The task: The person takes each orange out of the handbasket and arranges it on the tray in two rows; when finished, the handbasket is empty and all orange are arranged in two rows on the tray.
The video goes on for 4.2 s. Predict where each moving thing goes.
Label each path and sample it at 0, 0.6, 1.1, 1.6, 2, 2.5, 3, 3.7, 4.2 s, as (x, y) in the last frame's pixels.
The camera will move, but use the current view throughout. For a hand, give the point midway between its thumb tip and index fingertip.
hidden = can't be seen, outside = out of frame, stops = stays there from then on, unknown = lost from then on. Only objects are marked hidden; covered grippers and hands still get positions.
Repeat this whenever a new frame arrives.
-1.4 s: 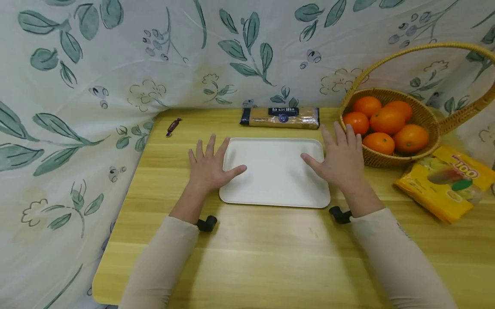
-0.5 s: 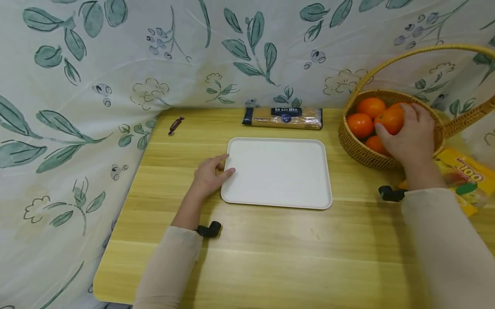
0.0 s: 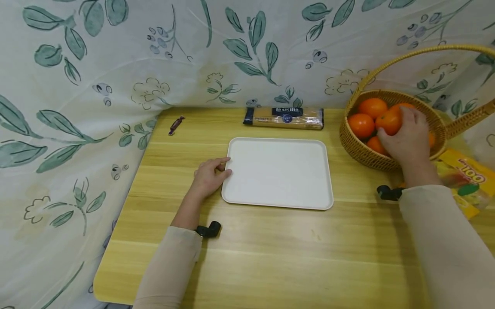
orange: (390, 120) (390, 120) (390, 121) (400, 114) (388, 116) (341, 131) (298, 145) (250, 143) (242, 143)
right hand: (398, 116) (398, 116) (399, 116) (409, 110) (396, 113) (349, 130) (305, 144) (257, 142) (248, 142)

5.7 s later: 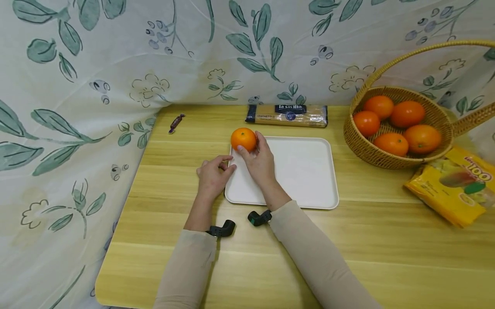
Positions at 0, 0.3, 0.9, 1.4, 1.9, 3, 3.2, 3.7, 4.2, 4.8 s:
right hand: (251, 138) (251, 139) (259, 139) (298, 143) (374, 140) (390, 136) stops

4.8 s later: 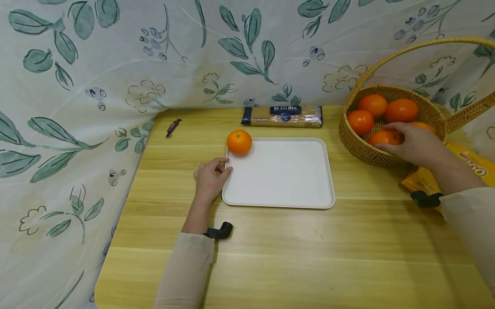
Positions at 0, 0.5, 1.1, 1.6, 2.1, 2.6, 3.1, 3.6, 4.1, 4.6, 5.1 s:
orange: (384, 139) (392, 120) (353, 132) (311, 151) (289, 148) (279, 144) stops
right hand: (386, 136) (395, 115) (350, 127) (311, 146) (292, 143) (282, 138) (279, 139) (279, 137) (282, 137) (295, 135) (327, 141)

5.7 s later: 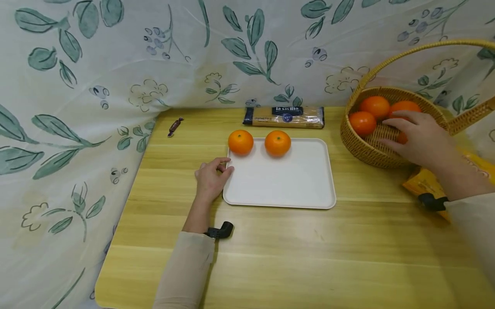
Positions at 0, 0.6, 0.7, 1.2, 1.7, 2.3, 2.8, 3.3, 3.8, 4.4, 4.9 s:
orange: (405, 137) (413, 137) (414, 137) (412, 137) (412, 137) (412, 138) (411, 137) (412, 131) (403, 125) (373, 133) (337, 146)

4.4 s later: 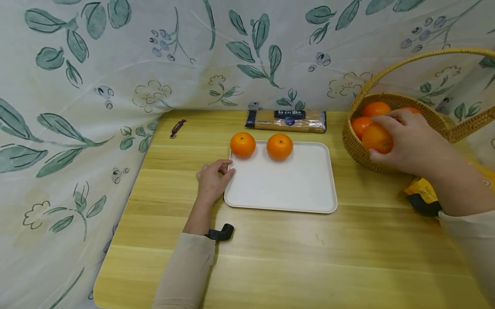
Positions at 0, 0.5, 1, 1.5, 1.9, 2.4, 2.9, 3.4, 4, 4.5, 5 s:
orange: (377, 138) (342, 151) (322, 153) (321, 149) stops
right hand: (377, 136) (340, 148) (326, 145) (327, 139) (324, 140) (324, 139) (326, 137) (327, 137) (326, 140) (328, 139) (331, 138)

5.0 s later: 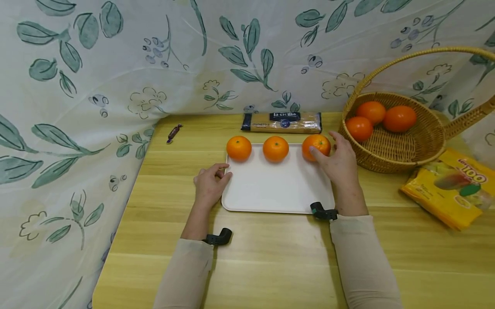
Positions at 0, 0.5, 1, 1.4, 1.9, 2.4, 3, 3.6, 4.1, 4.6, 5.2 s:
reddish orange: (359, 129) (359, 129) (359, 129) (359, 129) (359, 129) (355, 129) (354, 129) (354, 129) (354, 129) (361, 127) (371, 122)
right hand: (326, 139) (333, 135) (365, 122) (374, 125) (365, 129) (357, 130) (357, 129) (357, 128) (357, 129) (364, 127) (374, 124)

